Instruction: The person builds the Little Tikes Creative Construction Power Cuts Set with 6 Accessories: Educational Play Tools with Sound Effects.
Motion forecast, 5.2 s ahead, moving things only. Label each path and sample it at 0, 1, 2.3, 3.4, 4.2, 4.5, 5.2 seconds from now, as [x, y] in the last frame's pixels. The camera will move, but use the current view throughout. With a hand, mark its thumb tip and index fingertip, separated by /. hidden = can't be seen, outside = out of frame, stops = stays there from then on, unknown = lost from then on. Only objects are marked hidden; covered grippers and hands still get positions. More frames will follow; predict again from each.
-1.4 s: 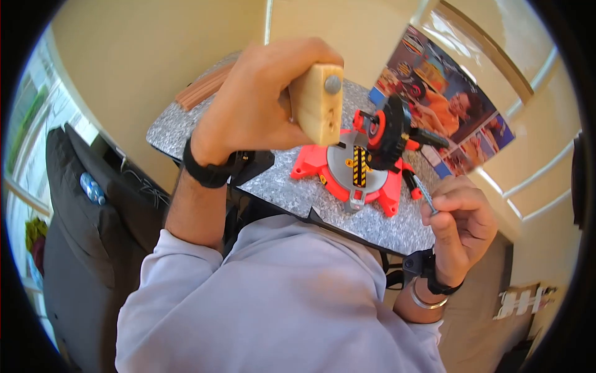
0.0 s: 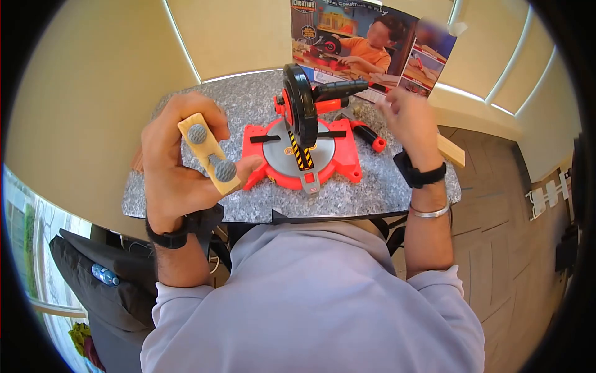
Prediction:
pale toy wood block: [209, 154] [193, 117] [210, 122] [225, 127] [209, 123] [159, 117] [125, 122]
toy hammer with red and black handle: [365, 132] [446, 143] [330, 138] [325, 116] [412, 58] [414, 87] [376, 128]
gray toy nail: [222, 168] [216, 98] [222, 103] hidden [219, 116] [158, 110] [125, 119]
left hand: [258, 159]/[221, 125] [235, 130]/[185, 104] [250, 146]/[207, 107] [262, 143]/[220, 107] [251, 142]/[204, 109] [211, 124]/[166, 99] [163, 121]/[122, 106]
right hand: [380, 104]/[391, 99] [424, 231]/[395, 113] [313, 181]/[337, 122] [327, 193]/[343, 109] [409, 102]/[411, 68] [416, 100]/[428, 89] [380, 141]/[389, 127]

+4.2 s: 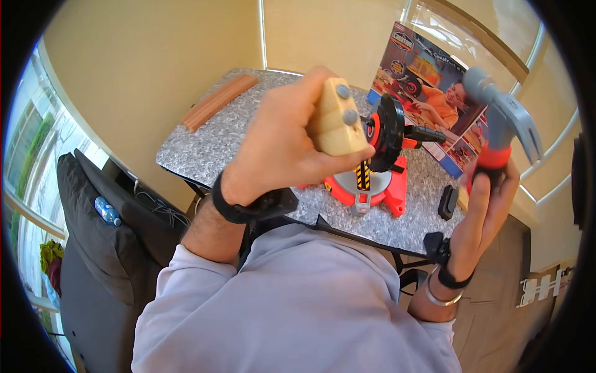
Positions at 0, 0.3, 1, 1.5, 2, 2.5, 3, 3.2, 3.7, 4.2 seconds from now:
pale toy wood block: [337, 118] [290, 88] [246, 74] [240, 65] [232, 63] [236, 68] [341, 132] [366, 169] [372, 177] [345, 144]
toy hammer with red and black handle: [497, 140] [472, 152] [424, 175] [424, 181] stops
gray toy nail: [350, 117] [292, 81] [248, 70] [252, 57] [241, 53] [247, 59] [356, 137] [377, 177] [381, 186] [351, 151]
gray toy nail: hidden hidden hidden hidden hidden hidden [420, 196] [432, 209] [402, 202] [368, 169]
left hand: [365, 151]/[343, 105] [337, 119]/[303, 76] [284, 93]/[255, 56] [281, 96]/[249, 38] [268, 87]/[239, 35] [277, 90]/[243, 43] [361, 159]/[349, 108] [381, 192]/[383, 147] [380, 191]/[387, 155] [369, 173]/[359, 126]
right hand: [487, 169]/[491, 144] [471, 164]/[483, 158] [424, 187]/[436, 178] [299, 211]/[300, 206] [258, 174]/[260, 175] [277, 166]/[273, 162] [421, 195]/[438, 183] [436, 216]/[461, 207] [401, 208]/[424, 200] [445, 149]/[456, 145]

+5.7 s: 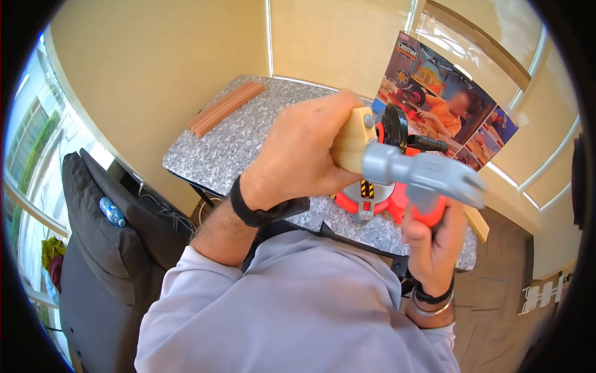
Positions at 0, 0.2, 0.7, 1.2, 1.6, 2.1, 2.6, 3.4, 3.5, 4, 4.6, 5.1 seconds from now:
pale toy wood block: [354, 139] [345, 130] [350, 143] [349, 143] [346, 143] [329, 115] [388, 207] [387, 163] [375, 143] [300, 88] [267, 74] [265, 75]
toy hammer with red and black handle: [426, 196] [501, 220] [426, 189] [423, 192] [419, 195] [494, 166] [439, 177] [490, 178] [478, 148] [430, 181] [429, 190] [429, 190]
gray toy nail: hidden [361, 133] [363, 149] [361, 150] [358, 150] [329, 119] [370, 232] hidden hidden hidden hidden hidden
gray toy nail: hidden [372, 140] hidden hidden hidden [343, 131] [381, 243] hidden hidden hidden hidden hidden
left hand: [366, 157]/[360, 117] [359, 147]/[349, 105] [361, 152]/[353, 115] [362, 151]/[357, 117] [359, 154]/[352, 120] [359, 162]/[341, 95] [382, 214]/[401, 190] [364, 158]/[386, 144] [351, 136]/[371, 119] [269, 87]/[289, 64] [243, 78]/[251, 59] [245, 76]/[249, 57]
right hand: [400, 226]/[421, 181] [487, 239]/[482, 178] [402, 210]/[422, 172] [393, 211]/[422, 165] [392, 215]/[419, 174] [479, 172]/[487, 152] [416, 179]/[415, 174] [452, 169]/[465, 163] [464, 151]/[476, 144] [425, 187]/[438, 175] [311, 210]/[308, 197] [255, 176]/[247, 173]

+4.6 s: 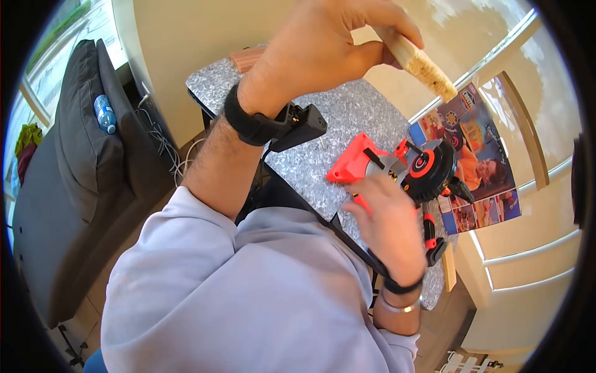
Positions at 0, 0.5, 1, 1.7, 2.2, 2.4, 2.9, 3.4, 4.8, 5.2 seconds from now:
pale toy wood block: [417, 63] [416, 63] [435, 99] [443, 208] [446, 168] [447, 155] [450, 139] [454, 157] [448, 191] [448, 195]
toy hammer with red and black handle: [429, 229] [429, 229] [429, 229] [429, 229] [429, 229] [434, 219] [498, 216] [504, 249] [514, 276] [506, 265]
gray toy nail: hidden hidden hidden [524, 258] [487, 206] [492, 191] [503, 173] [511, 184] [510, 238] [513, 240]
left hand: [386, 47]/[418, 42] [389, 47]/[416, 38] [401, 74]/[431, 76] [429, 184]/[454, 189] [429, 156]/[458, 156] [435, 154]/[456, 143] [435, 141]/[452, 120] [440, 162]/[451, 133] [429, 173]/[454, 174] [430, 175]/[455, 176]
right hand: [351, 202]/[357, 188] [289, 139]/[282, 132] [432, 190]/[446, 183] [464, 242]/[485, 250] [479, 210]/[491, 211] [435, 221]/[449, 217] [491, 227]/[500, 218] [493, 280]/[507, 236] [482, 242]/[503, 250] [476, 234]/[495, 240]

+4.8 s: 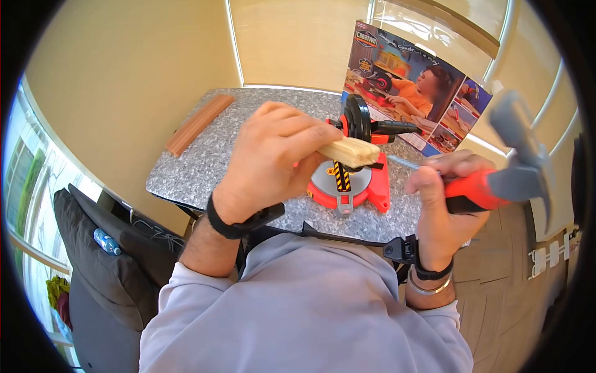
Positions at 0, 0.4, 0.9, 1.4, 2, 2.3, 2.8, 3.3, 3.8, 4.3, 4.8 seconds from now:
pale toy wood block: [347, 150] [347, 154] [339, 137] [303, 109] [312, 120] [302, 103] [305, 104] [307, 109] [312, 117] [314, 116] [298, 106]
toy hammer with red and black handle: [494, 182] [482, 174] [488, 158] [445, 158] [419, 152] [500, 181] [492, 177] [500, 197] [404, 149] [419, 144] [431, 128]
gray toy nail: [403, 162] [395, 164] [392, 139] [352, 109] [347, 102] [351, 96] [353, 97] [356, 102] [355, 108] [354, 114] [335, 93]
left hand: [319, 148]/[337, 131] [316, 151]/[336, 134] [312, 139]/[329, 120] [275, 105]/[284, 86] [279, 109]/[292, 90] [276, 107]/[284, 87] [285, 109]/[287, 90] [286, 111]/[288, 93] [285, 117]/[294, 100] [288, 117]/[295, 99] [297, 117]/[286, 93]
right hand: [419, 172]/[457, 162] [407, 169]/[437, 158] [413, 172]/[442, 147] [409, 199]/[433, 140] [408, 193]/[420, 149] [496, 217]/[487, 150] [492, 217]/[493, 150] [496, 229]/[492, 162] [414, 186]/[411, 142] [409, 174]/[423, 144] [434, 137]/[442, 123]

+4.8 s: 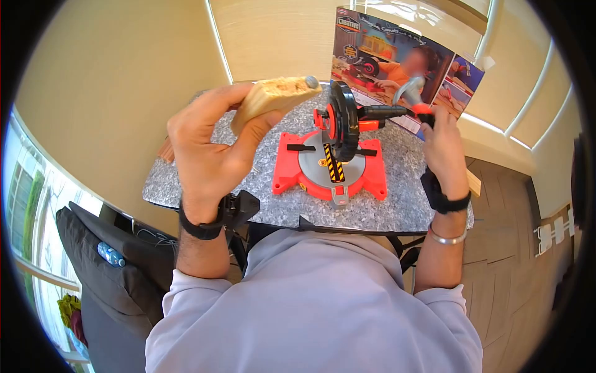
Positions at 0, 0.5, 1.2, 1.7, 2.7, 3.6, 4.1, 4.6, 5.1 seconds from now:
pale toy wood block: [274, 100] [259, 90] [329, 180] [377, 161] [361, 158] [346, 168] [348, 171] [294, 124] [280, 109]
toy hammer with red and black handle: [421, 109] [398, 143] hidden hidden hidden hidden [417, 146] [417, 146] [404, 142]
gray toy nail: [311, 82] [289, 72] [352, 190] [407, 169] [381, 165] [361, 173] [371, 177] [315, 116] [305, 116]
gray toy nail: hidden hidden hidden [238, 165] [312, 168] [325, 165] [321, 167] [256, 130] [260, 143]
left hand: [274, 112]/[259, 88] [255, 106]/[241, 83] [310, 185]/[321, 153] [236, 171]/[229, 160] [289, 168]/[288, 153] [312, 170]/[315, 166] [323, 176]/[325, 136] [277, 138]/[261, 106] [258, 125]/[253, 100]
right hand: [426, 118]/[434, 103] [406, 150]/[412, 137] [352, 187]/[356, 163] [384, 178]/[399, 154] [380, 169]/[380, 148] [363, 178]/[364, 158] [362, 181]/[371, 159] [396, 122]/[413, 119] [405, 150]/[406, 137]

